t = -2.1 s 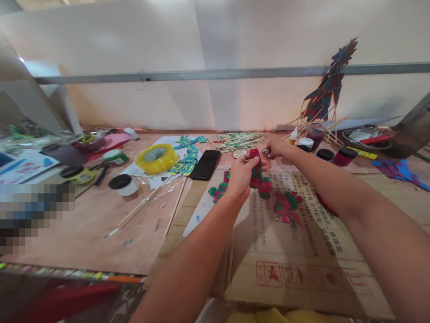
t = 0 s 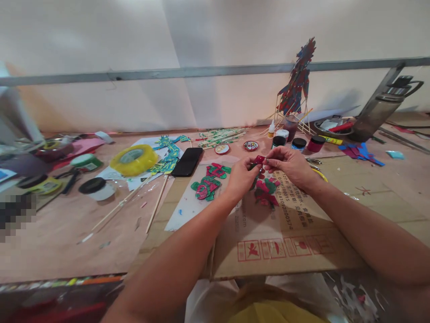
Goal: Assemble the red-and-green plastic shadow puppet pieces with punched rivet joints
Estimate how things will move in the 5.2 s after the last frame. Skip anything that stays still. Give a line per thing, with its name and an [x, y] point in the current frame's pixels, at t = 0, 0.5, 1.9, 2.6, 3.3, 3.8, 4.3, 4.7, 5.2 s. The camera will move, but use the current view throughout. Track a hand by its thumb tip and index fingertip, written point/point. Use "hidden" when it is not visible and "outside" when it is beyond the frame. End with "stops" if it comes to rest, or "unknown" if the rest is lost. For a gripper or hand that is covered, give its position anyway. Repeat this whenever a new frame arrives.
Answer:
long red-and-green puppet limb piece: [257, 162] [259, 164] [274, 172] [267, 187] [268, 176] [265, 177] [268, 174] stops
spiky red-and-green puppet piece with white back: [267, 190] [267, 190] [264, 198] [255, 156] [266, 149] [270, 149] [271, 147] [273, 152] [275, 153]
left hand: [263, 166]/[263, 164] [264, 168]/[266, 166] [265, 191]/[262, 182] [257, 160]/[253, 152] [265, 152]/[258, 153] [269, 154]/[265, 158] [269, 152]/[264, 159] [268, 157]/[264, 163] [269, 159]/[266, 165]
right hand: [264, 162]/[266, 161] [266, 162]/[267, 162] [282, 156]/[284, 157] [270, 170]/[270, 173] [275, 173]/[268, 175] stops

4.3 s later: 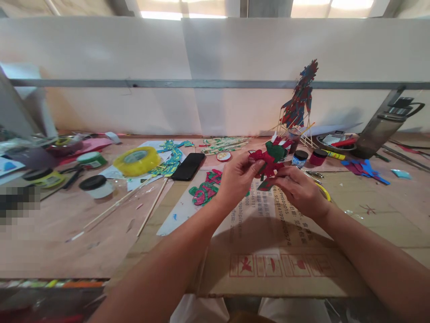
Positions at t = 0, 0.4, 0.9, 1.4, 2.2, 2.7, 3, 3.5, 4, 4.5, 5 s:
long red-and-green puppet limb piece: [267, 183] [265, 182] [264, 182] [266, 180] [270, 189] [262, 192] [268, 193] [269, 194] [254, 184] [256, 182] hidden
spiky red-and-green puppet piece with white back: [271, 156] [273, 161] [275, 162] [276, 161] [274, 159] [275, 156] [275, 157] [280, 163] [290, 196] [287, 199] [290, 196]
left hand: [268, 160]/[263, 168] [268, 166]/[264, 172] [268, 167]/[266, 174] [271, 166]/[259, 180] [272, 163]/[261, 177] [271, 177]/[270, 178] [274, 176]/[269, 179] [274, 182]/[269, 182] [265, 179]/[271, 181] [260, 178]/[271, 183] [261, 178]/[271, 182]
right hand: [276, 184]/[266, 183] [277, 184]/[266, 184] [277, 183]/[266, 183] [278, 183]/[266, 182] [271, 177]/[272, 174] [273, 172]/[271, 171] [273, 173]/[273, 173] [271, 177]/[269, 174] [277, 183]/[276, 182] [273, 184]/[274, 182] [276, 188]/[273, 182]

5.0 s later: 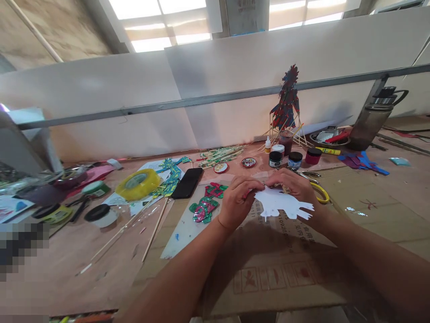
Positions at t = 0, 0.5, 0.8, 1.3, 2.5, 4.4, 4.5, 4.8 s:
spiky red-and-green puppet piece with white back: [282, 204] [284, 203] [284, 203] [285, 202] [289, 204] [294, 201] [294, 201] [298, 211]
left hand: [254, 188]/[264, 191] [255, 188]/[265, 191] [255, 188]/[265, 191] [256, 189]/[264, 191] [256, 194]/[264, 188] [261, 193]/[269, 193] [261, 193]/[268, 194] [263, 197]/[269, 197]
right hand: [270, 196]/[266, 191] [271, 195]/[269, 191] [270, 195]/[267, 190] [272, 195]/[266, 189] [274, 195]/[266, 193] [277, 191]/[266, 192] [273, 192]/[269, 193] [271, 196]/[276, 196]

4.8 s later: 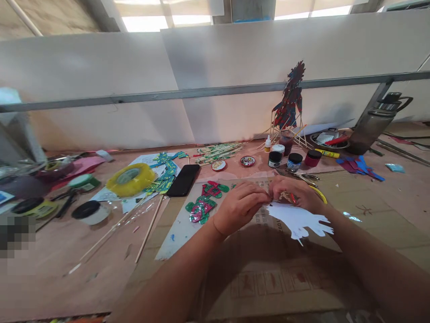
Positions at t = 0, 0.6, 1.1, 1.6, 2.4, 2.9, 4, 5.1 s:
spiky red-and-green puppet piece with white back: [300, 220] [299, 206] [296, 211] [298, 208] [296, 206] [296, 210] [296, 205] [298, 209]
left hand: [265, 203]/[271, 204] [265, 199]/[270, 197] [264, 198]/[268, 200] [266, 202]/[269, 204] [267, 202]/[270, 203] [262, 208]/[266, 206] [269, 210]/[267, 206] [266, 199]/[267, 200]

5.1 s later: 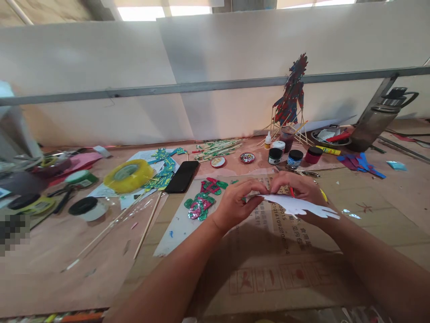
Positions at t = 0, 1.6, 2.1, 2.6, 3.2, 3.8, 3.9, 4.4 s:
long red-and-green puppet limb piece: [253, 197] [258, 203] [258, 202] [258, 202] [256, 198] [260, 203] [264, 203] [266, 204]
spiky red-and-green puppet piece with white back: [298, 206] [302, 204] [304, 213] [306, 210] [293, 187] [271, 167] [271, 168] [266, 166]
left hand: [265, 196]/[267, 197] [266, 201]/[271, 202] [266, 202]/[270, 203] [267, 201]/[278, 195] [266, 195]/[268, 196] [268, 187]/[265, 189] stops

